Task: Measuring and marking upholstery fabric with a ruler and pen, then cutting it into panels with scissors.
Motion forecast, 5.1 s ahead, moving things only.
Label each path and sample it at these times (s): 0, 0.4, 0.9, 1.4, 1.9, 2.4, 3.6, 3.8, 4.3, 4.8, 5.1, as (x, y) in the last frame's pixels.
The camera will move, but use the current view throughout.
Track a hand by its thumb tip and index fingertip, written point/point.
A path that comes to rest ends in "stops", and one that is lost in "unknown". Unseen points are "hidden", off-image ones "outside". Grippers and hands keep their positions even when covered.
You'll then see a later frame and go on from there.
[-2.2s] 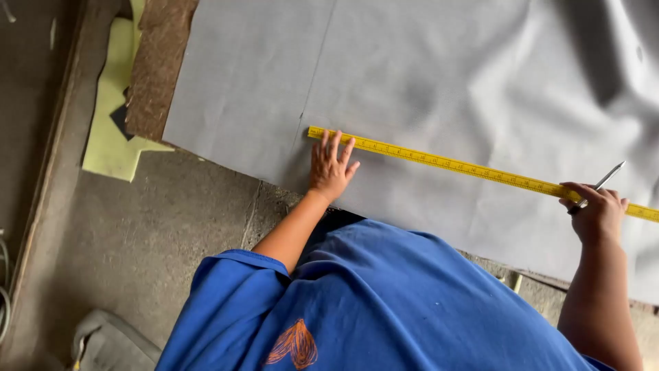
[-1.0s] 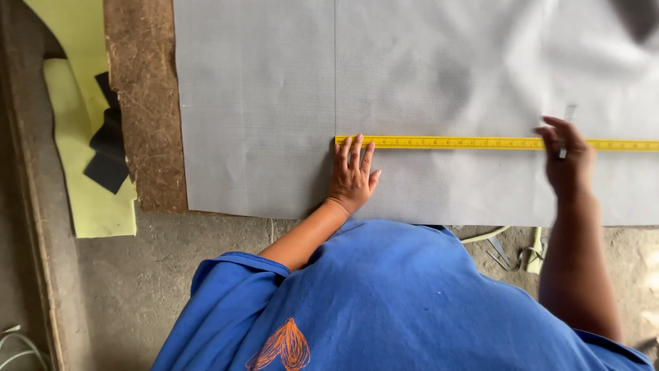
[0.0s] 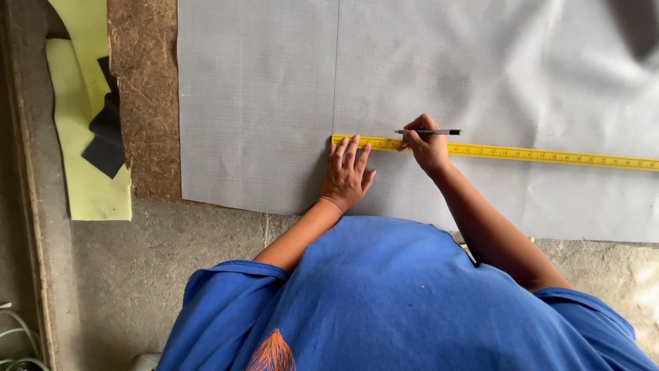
long yellow ruler: (505, 153) (514, 154) (539, 155) (543, 156) (544, 125) (564, 31) (528, 2) (532, 3) outside outside outside
black and silver pen: (428, 132) (421, 131) (494, 132) (481, 136) (571, 149) (591, 47) (570, 20) (564, 20) outside outside outside
left hand: (373, 170)/(370, 143) (373, 170)/(371, 143) (371, 171)/(368, 144) (374, 170)/(368, 146) (376, 104)/(370, 80) (391, 30)/outside (389, 23)/outside stops
right hand: (405, 130)/(404, 129) (402, 131)/(399, 131) (470, 132)/(467, 131) (463, 133)/(467, 137) (563, 150)/(567, 128) (590, 44)/(589, 28) (557, 20)/(559, 0) (553, 21)/(554, 2) outside outside outside

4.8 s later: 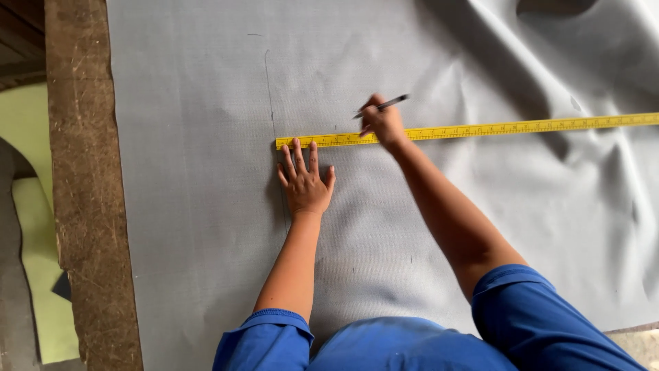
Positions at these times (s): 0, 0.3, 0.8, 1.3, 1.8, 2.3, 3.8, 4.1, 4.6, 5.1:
long yellow ruler: (474, 130) (481, 130) (494, 131) (498, 158) (400, 180) (397, 217) (413, 232) (411, 222) (407, 205) (409, 187)
black and silver pen: (382, 106) (428, 106) (442, 111) (552, 160) (412, 314) outside outside outside (487, 225) (414, 28)
left hand: (332, 168)/(313, 142) (332, 168)/(314, 142) (335, 171)/(318, 147) (342, 167)/(321, 144) (340, 179)/(321, 152) (396, 217)/(403, 186) (410, 209)/(408, 169) (412, 211)/(407, 169) (408, 216)/(405, 173) (414, 212)/(408, 175)
right hand: (364, 111)/(358, 110) (412, 110)/(405, 109) (440, 111)/(433, 104) (531, 168)/(549, 155) (400, 303)/(413, 295) outside outside outside (473, 212)/(479, 205) (398, 28)/(397, 38)

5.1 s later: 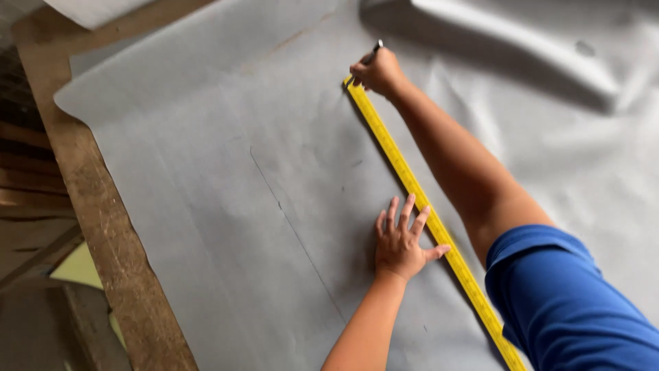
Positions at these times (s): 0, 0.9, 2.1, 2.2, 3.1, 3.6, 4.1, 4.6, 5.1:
long yellow ruler: (432, 222) (450, 254) (390, 278) (385, 272) (375, 249) (388, 271) (367, 224) (227, 173) (218, 161)
black and silver pen: (368, 60) hidden outside outside outside outside (475, 220) (372, 87) (388, 62)
left hand: (450, 246)/(426, 209) (449, 252)/(424, 212) (392, 278)/(365, 233) (392, 280)/(365, 237) (396, 273)/(367, 236) (384, 260)/(361, 246) (273, 242)/(236, 243) (212, 198)/(184, 207) (205, 172)/(172, 188)
right hand: (352, 67)/(355, 77) (464, 259)/(468, 259) outside outside (354, 184)/(370, 195) outside (476, 249)/(476, 246) (364, 114)/(363, 97) (377, 84)/(380, 72)

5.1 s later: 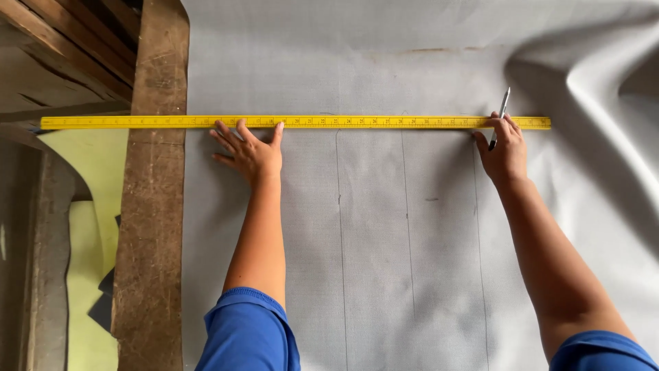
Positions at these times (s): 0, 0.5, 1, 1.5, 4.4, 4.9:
long yellow ruler: (299, 122) (305, 118) (301, 120) (320, 144) outside outside
black and silver pen: (499, 118) (335, 87) (398, 108) (447, 135) outside outside
left hand: (281, 126)/(242, 123) (287, 125)/(238, 117) (284, 125)/(233, 122) (311, 224)/(286, 208) outside outside
right hand: (476, 132)/(487, 124) (322, 83)/(319, 79) (395, 103)/(392, 104) (434, 165)/(443, 154) unknown

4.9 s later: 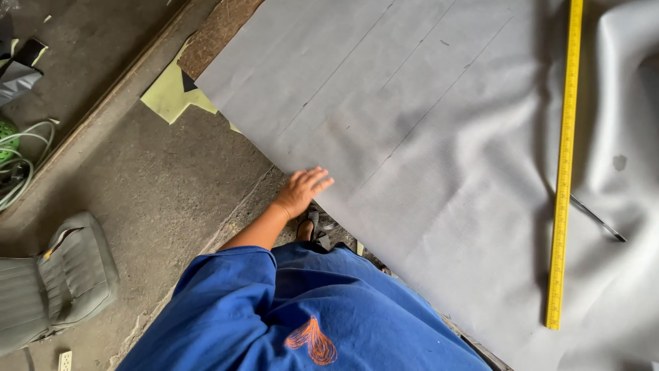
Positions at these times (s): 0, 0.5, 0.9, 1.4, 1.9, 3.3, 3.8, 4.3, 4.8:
large dark-handled scissors: hidden hidden (351, 266) (255, 175) (259, 169) (370, 14) outside outside outside
large gray fabric sheet: (453, 144) (453, 144) (399, 147) (397, 158) (404, 160) (409, 52) (420, 46) (431, 41) (425, 72)
left hand: (316, 189)/(334, 179) (264, 133)/(274, 134) (273, 147)/(275, 151) (271, 148)/(269, 151) (269, 148)/(267, 150) (184, 65)/(182, 58) unknown

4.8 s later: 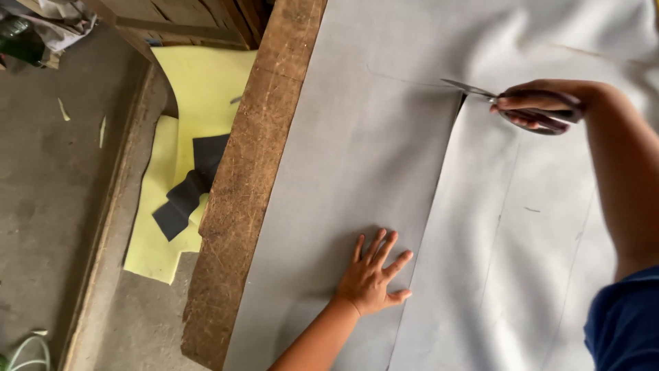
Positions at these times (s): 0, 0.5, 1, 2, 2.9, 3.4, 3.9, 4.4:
large dark-handled scissors: (507, 101) (512, 93) (482, 79) (397, 61) (353, 154) (365, 307) outside outside
rectangular gray fabric panel: hidden hidden hidden hidden (346, 221) outside outside hidden
left hand: (408, 292)/(411, 251) (415, 287)/(415, 246) (415, 284)/(415, 242) (416, 285)/(416, 245) (398, 276)/(403, 260) outside outside outside
right hand: (496, 105)/(513, 125) (503, 106)/(494, 106) (472, 90)/(484, 96) (385, 69)/(402, 74) (341, 173)/(350, 166) unknown

